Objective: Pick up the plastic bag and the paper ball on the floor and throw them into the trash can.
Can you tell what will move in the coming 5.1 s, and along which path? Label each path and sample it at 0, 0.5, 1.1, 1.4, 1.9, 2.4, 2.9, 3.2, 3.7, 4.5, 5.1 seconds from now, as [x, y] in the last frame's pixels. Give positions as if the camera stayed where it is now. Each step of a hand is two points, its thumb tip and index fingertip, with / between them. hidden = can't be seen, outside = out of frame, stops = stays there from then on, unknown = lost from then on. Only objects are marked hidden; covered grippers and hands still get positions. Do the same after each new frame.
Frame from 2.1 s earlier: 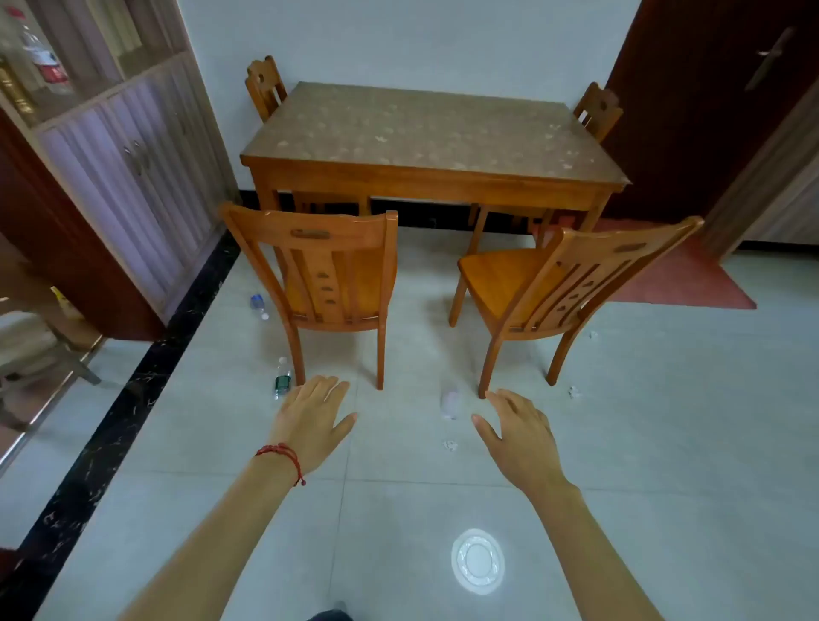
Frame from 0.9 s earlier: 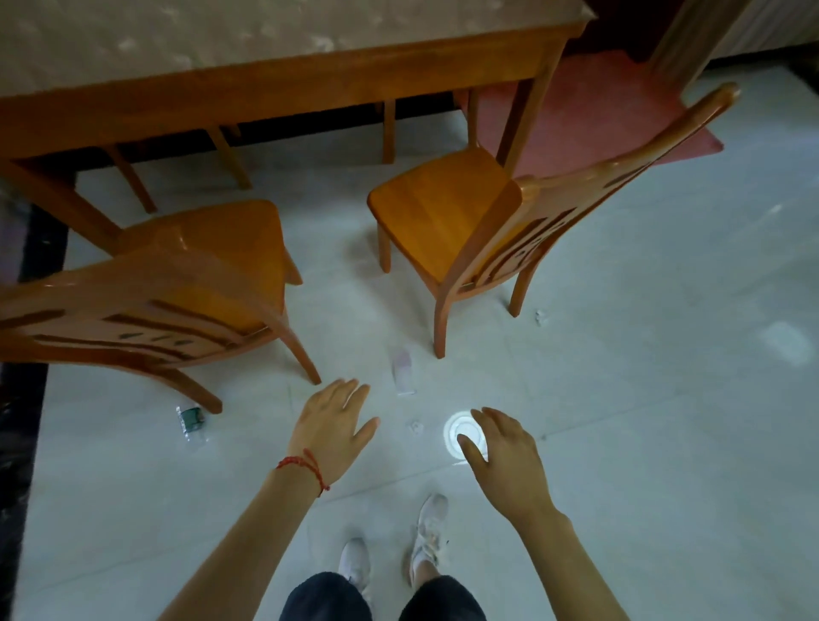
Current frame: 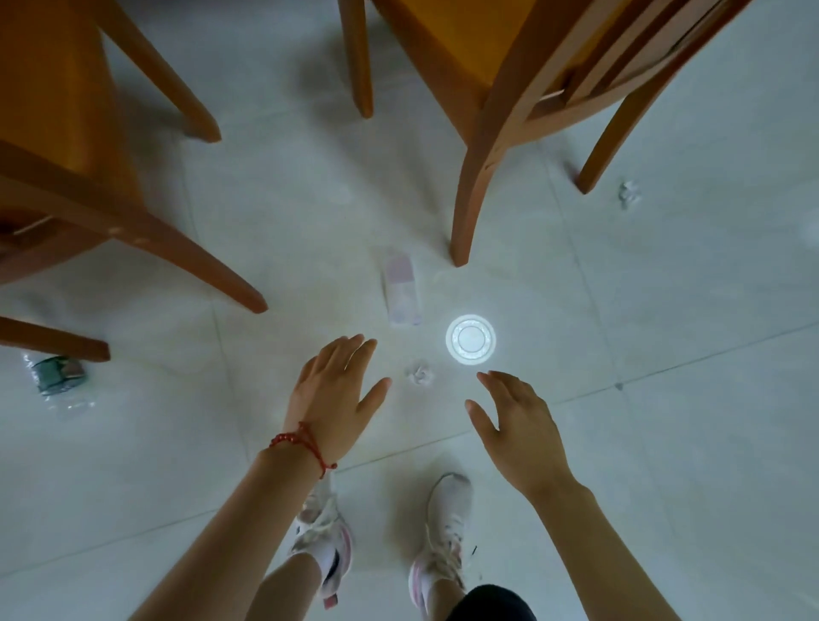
translucent pinkish plastic bag: [401, 289] [401, 289] [407, 278] [394, 292] [382, 333] [379, 327] [399, 328] [391, 338] [371, 351] hidden hidden
crumpled white paper ball: [420, 375] [420, 375] [420, 375] [420, 375] [419, 378] [432, 359] [443, 348] [436, 344] [430, 365] hidden hidden
left hand: [392, 374]/[369, 336] [396, 331]/[380, 308] [422, 287]/[387, 271] [396, 291]/[381, 292] [378, 338]/[377, 340] [371, 332]/[373, 332] [388, 333]/[389, 331] [377, 342]/[378, 341] [347, 357]/[347, 354] unknown
right hand: [470, 399]/[478, 373] [443, 370]/[448, 357] [444, 345]/[449, 326] [434, 351]/[438, 332] [409, 384]/[417, 364] [428, 356]/[428, 351] [439, 345]/[438, 340] [432, 340]/[431, 335] [424, 357]/[426, 348] unknown

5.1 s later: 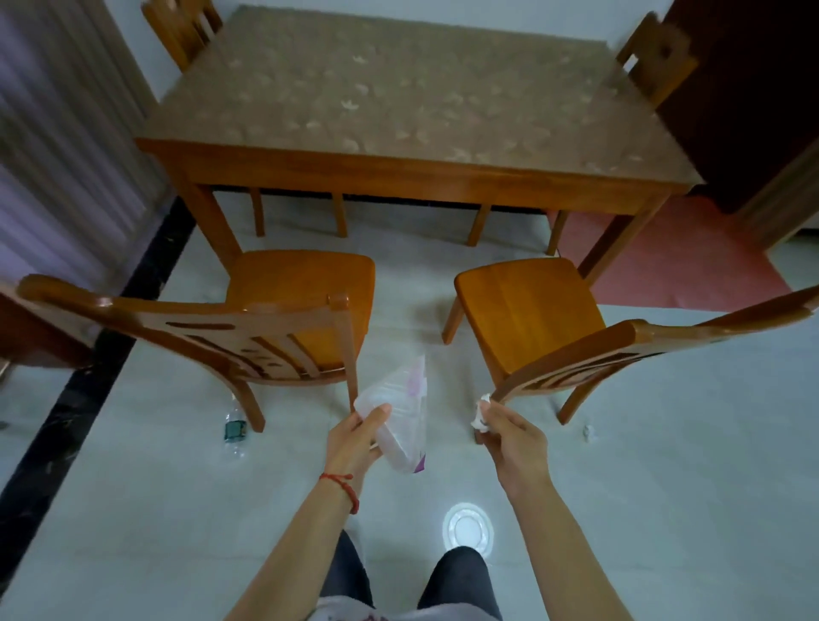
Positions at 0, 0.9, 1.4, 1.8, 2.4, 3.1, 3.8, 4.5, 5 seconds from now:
translucent pinkish plastic bag: [401, 414] [300, 535] outside outside hidden hidden outside outside outside
crumpled white paper ball: [481, 415] [406, 469] outside outside outside outside outside outside outside
left hand: [385, 403]/[378, 398] [279, 551]/[284, 547] outside outside unknown
right hand: [477, 404]/[477, 408] [396, 457]/[395, 452] outside outside outside outside outside outside outside

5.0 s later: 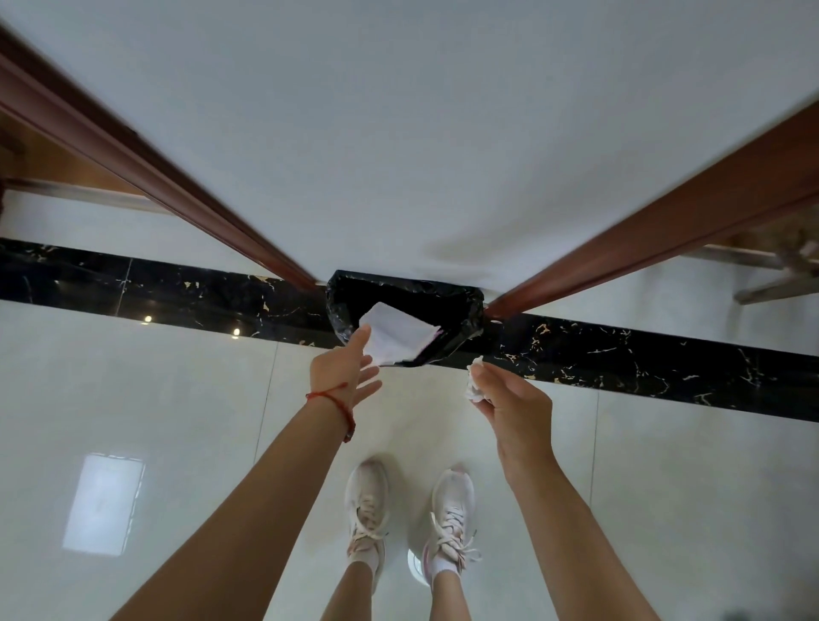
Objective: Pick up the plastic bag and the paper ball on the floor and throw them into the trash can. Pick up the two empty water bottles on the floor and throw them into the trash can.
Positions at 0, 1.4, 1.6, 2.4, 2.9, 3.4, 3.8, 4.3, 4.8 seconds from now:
left hand: [369, 326]/[367, 346] [360, 390]/[345, 353] [368, 401]/[350, 355] unknown
right hand: [473, 366]/[468, 368] [470, 368]/[489, 341] [506, 395]/[532, 359] unknown

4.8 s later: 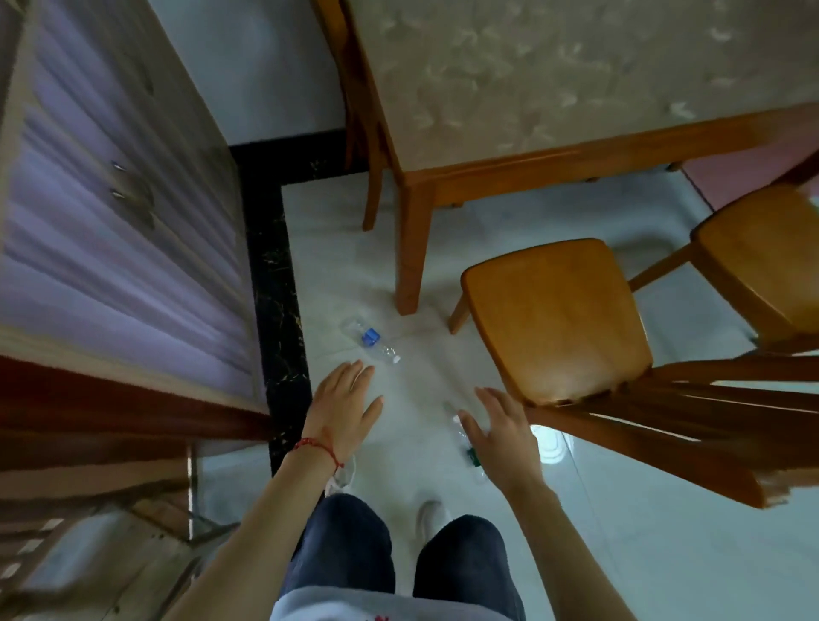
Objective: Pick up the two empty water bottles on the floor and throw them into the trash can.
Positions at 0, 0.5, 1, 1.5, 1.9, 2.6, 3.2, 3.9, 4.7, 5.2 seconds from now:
green-label water bottle: [471, 451] [471, 451] [471, 451] [471, 451] [471, 451] [475, 451] [440, 421] [427, 413] [427, 407] [425, 414]
blue-label water bottle: [371, 338] [371, 338] [371, 338] [371, 338] [371, 338] [371, 338] [371, 338] [374, 339] [393, 365] [390, 388]
left hand: [385, 389]/[370, 356] [368, 352]/[359, 344] [390, 362]/[382, 353] [404, 388]/[399, 379] [414, 393]/[409, 384] [437, 410]/[434, 401] [418, 386]/[414, 375] [385, 348]/[378, 337] [405, 349]/[397, 357] [396, 365]/[395, 373]
right hand: [463, 409]/[476, 385] [435, 382]/[452, 369] [442, 391]/[454, 387] [434, 404]/[443, 401] [442, 407]/[451, 401] [451, 436]/[465, 422] [443, 394]/[444, 393] [428, 387]/[431, 381] stops

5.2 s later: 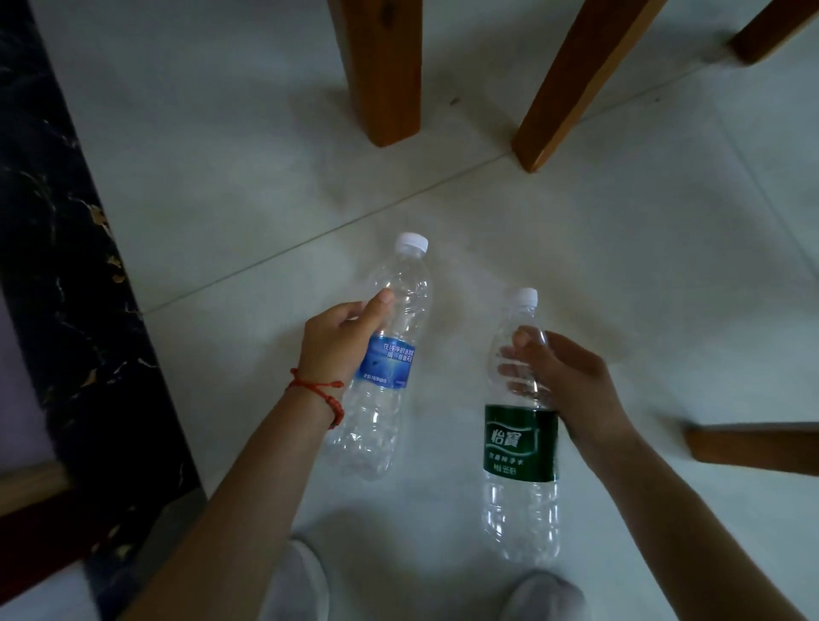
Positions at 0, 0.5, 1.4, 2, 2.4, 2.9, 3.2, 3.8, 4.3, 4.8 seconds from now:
green-label water bottle: [521, 438] outside hidden hidden hidden hidden hidden hidden hidden hidden
blue-label water bottle: [385, 361] [337, 449] hidden hidden hidden hidden hidden hidden hidden hidden
left hand: [388, 288]/[390, 316] [325, 307]/[325, 359] unknown
right hand: [515, 341]/[505, 331] [606, 336]/[546, 343] unknown

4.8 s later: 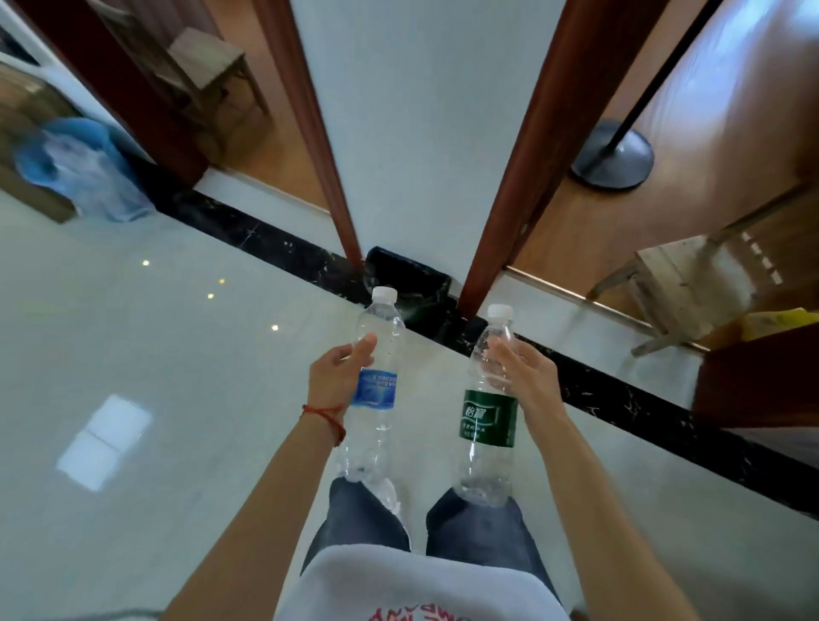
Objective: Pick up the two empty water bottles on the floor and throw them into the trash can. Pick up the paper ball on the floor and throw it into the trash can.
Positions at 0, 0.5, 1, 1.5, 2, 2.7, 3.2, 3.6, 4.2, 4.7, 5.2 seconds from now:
green-label water bottle: [488, 414] [461, 330] [424, 308] [404, 330] [426, 332] [425, 333] [407, 299] [402, 269] stops
blue-label water bottle: [374, 388] [362, 299] [347, 261] [362, 275] [386, 276] [402, 262] [402, 262] hidden hidden hidden hidden
left hand: [372, 332]/[373, 351] [361, 245]/[361, 261] [348, 214]/[348, 231] [359, 242]/[356, 257] [375, 251]/[367, 273] [380, 256]/[373, 259] [362, 264]/[360, 255] [359, 259]/[356, 251] [358, 242]/[356, 229] [361, 214]/[357, 212] [392, 192]/[393, 175]
right hand: [487, 339]/[493, 338] [466, 256]/[468, 265] [439, 240]/[443, 253] [426, 278]/[431, 292] [449, 291]/[447, 297] [446, 288]/[448, 300] [434, 280]/[426, 287] [423, 267]/[418, 283] [403, 260]/[425, 254] [419, 240]/[446, 241] [454, 219]/[481, 224]

